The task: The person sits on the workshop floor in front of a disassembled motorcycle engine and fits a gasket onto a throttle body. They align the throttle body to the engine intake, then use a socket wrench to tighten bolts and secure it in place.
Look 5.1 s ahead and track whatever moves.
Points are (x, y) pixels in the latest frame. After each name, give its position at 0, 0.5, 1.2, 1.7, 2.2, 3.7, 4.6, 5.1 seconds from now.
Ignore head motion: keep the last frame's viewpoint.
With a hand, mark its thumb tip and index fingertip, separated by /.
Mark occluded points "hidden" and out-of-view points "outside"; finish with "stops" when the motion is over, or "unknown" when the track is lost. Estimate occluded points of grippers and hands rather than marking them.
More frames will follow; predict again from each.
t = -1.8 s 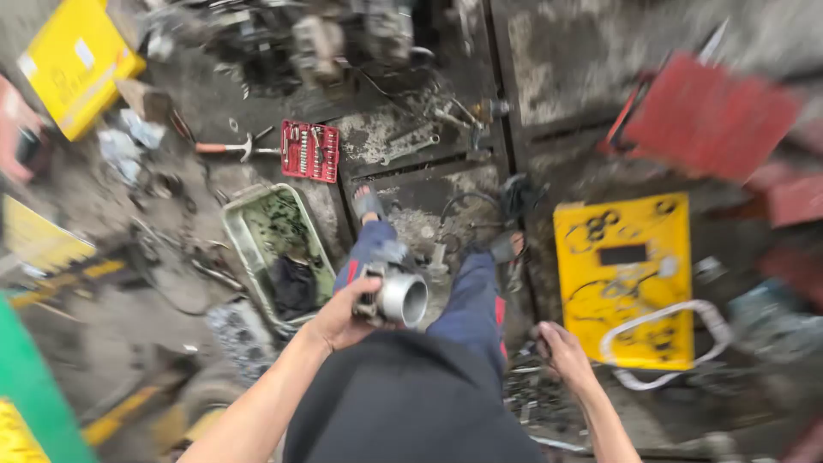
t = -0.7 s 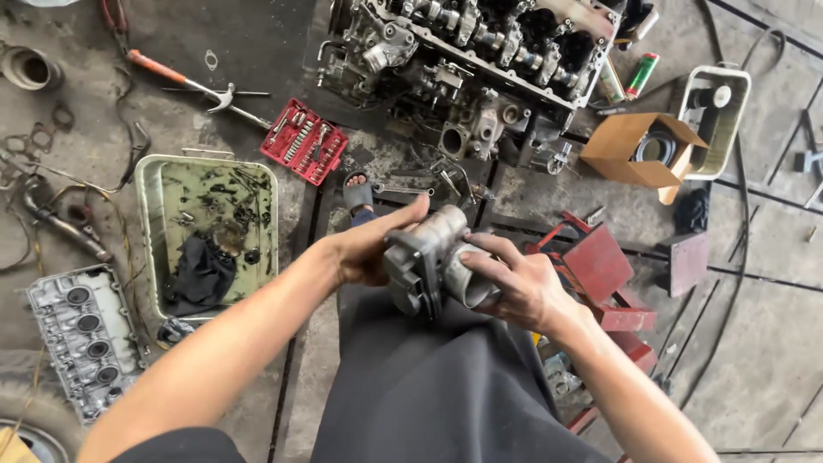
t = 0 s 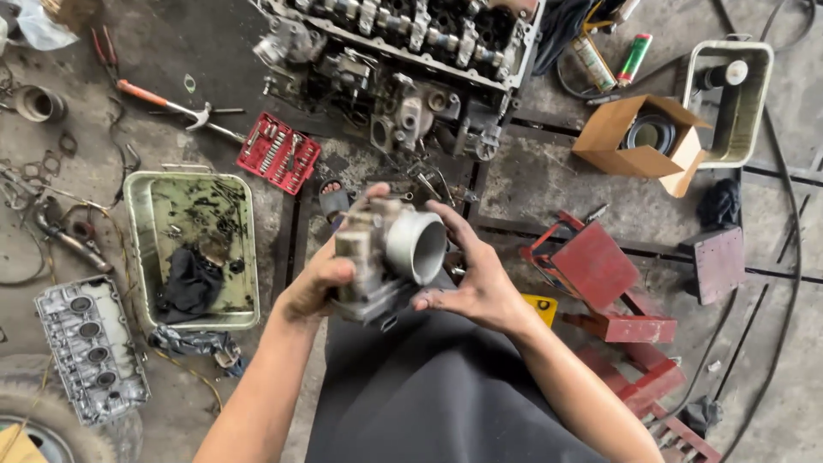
metal throttle body: (383, 260) (384, 237) (283, 142) (352, 135) (374, 153) (380, 142) (379, 152) (385, 153)
left hand: (339, 267)/(384, 187) (334, 202)/(378, 185) (281, 135)/(285, 121) (355, 126)/(341, 115) (381, 144)/(354, 127) (371, 103)/(365, 113) (384, 123)/(381, 134) unknown
right hand: (415, 308)/(435, 203) (412, 208)/(395, 207) (295, 156)/(312, 134) (363, 155)/(371, 159) (397, 184)/(387, 189) (398, 167)/(383, 171) (399, 165)/(382, 168) (398, 159)/(372, 165)

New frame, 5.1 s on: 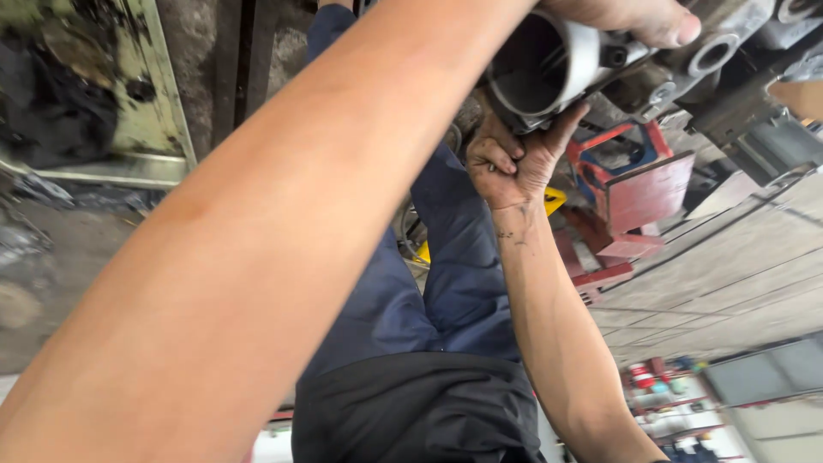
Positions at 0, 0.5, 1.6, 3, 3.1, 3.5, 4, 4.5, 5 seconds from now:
metal throttle body: (559, 67) (568, 49) (526, 105) (584, 44) (598, 29) (596, 34) (573, 59) (559, 78) (555, 77)
right hand: (589, 107)/(510, 81) (601, 84)/(510, 56) (562, 158)/(503, 160) (557, 127)/(588, 101) (555, 127)/(586, 101) (542, 135)/(577, 94) (522, 142)/(605, 103) (500, 148)/(587, 127) (516, 148)/(597, 120)

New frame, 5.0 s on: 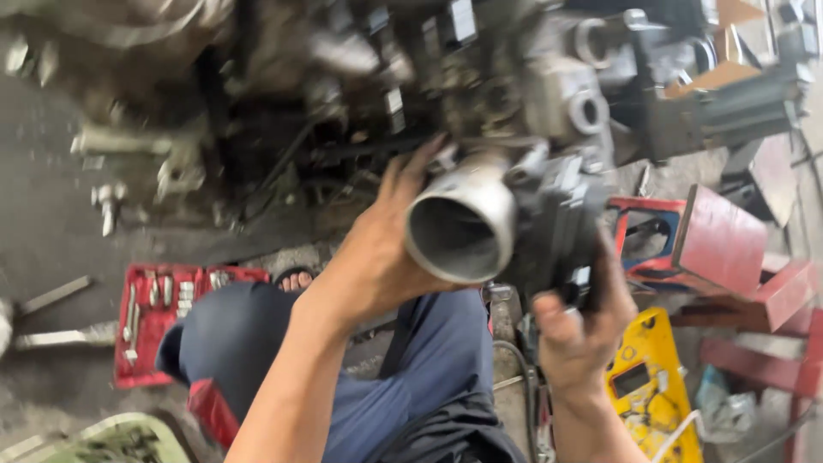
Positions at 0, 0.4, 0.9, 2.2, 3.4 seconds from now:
metal throttle body: (504, 221) (507, 228) (505, 231) (357, 327) (343, 322)
left hand: (470, 291)/(461, 170) (460, 297)/(415, 142) (465, 304)/(413, 150) (357, 283)/(393, 241) (336, 296)/(381, 244)
right hand: (541, 303)/(583, 215) (540, 314)/(592, 226) (537, 310)/(587, 222) (478, 395)/(491, 328) (468, 250)/(465, 253)

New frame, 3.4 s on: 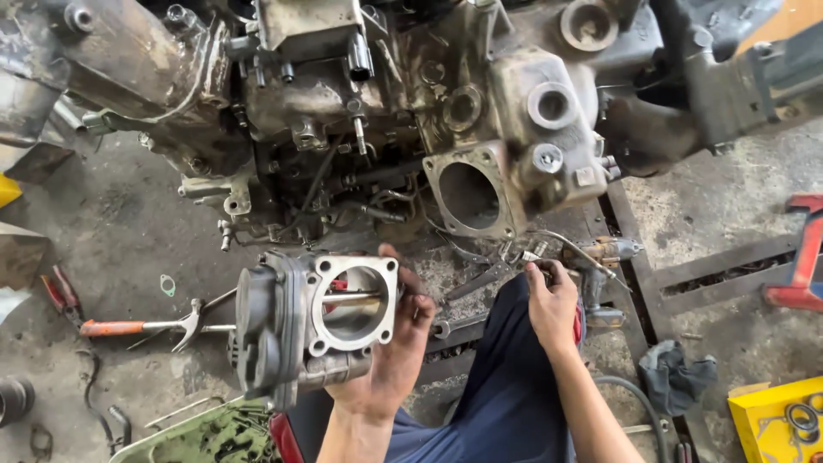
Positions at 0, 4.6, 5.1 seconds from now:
silver square gasket: hidden (734, 437) (766, 409)
right hand: (529, 265)/(528, 269) (739, 446)/(741, 461) (787, 428)/(780, 421)

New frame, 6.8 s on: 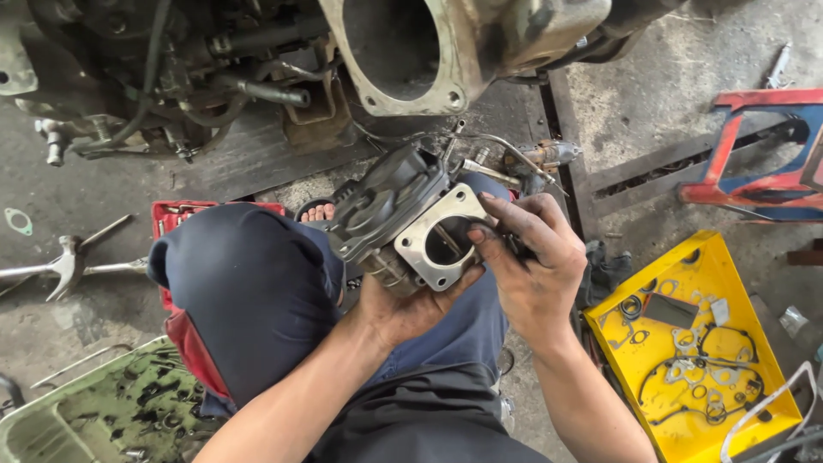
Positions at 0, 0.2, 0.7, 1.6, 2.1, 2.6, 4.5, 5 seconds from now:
metal throttle body: (405, 219) (403, 222) (409, 220) (410, 217) (467, 226) outside hidden hidden
left hand: (402, 217)/(447, 212) (408, 221)/(451, 214) (419, 218)/(460, 216) (413, 217)/(457, 213) (440, 255)/(479, 244) outside unknown
right hand: (470, 232)/(488, 196) (470, 238)/(490, 202) (481, 231)/(498, 205) (481, 231)/(496, 203) (519, 236)/(522, 204) (365, 357)/(351, 313) outside outside

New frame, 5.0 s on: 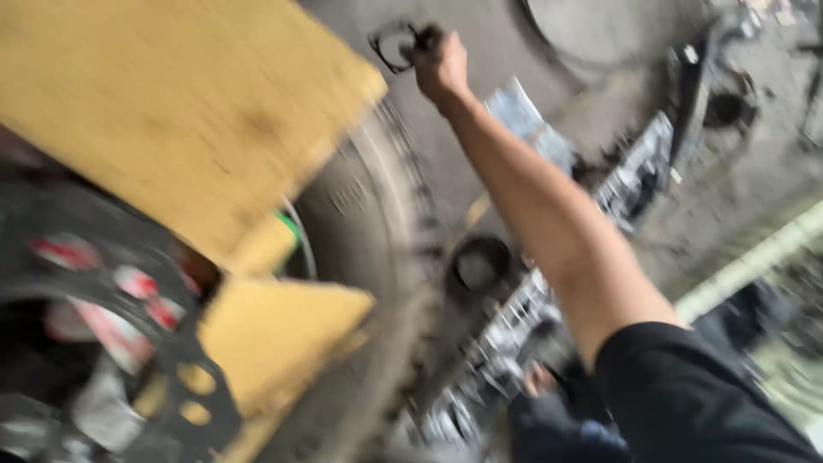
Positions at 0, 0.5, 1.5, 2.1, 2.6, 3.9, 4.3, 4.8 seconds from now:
black square gasket: (396, 46) outside hidden hidden hidden hidden hidden hidden
right hand: (408, 58)/(427, 48) outside unknown

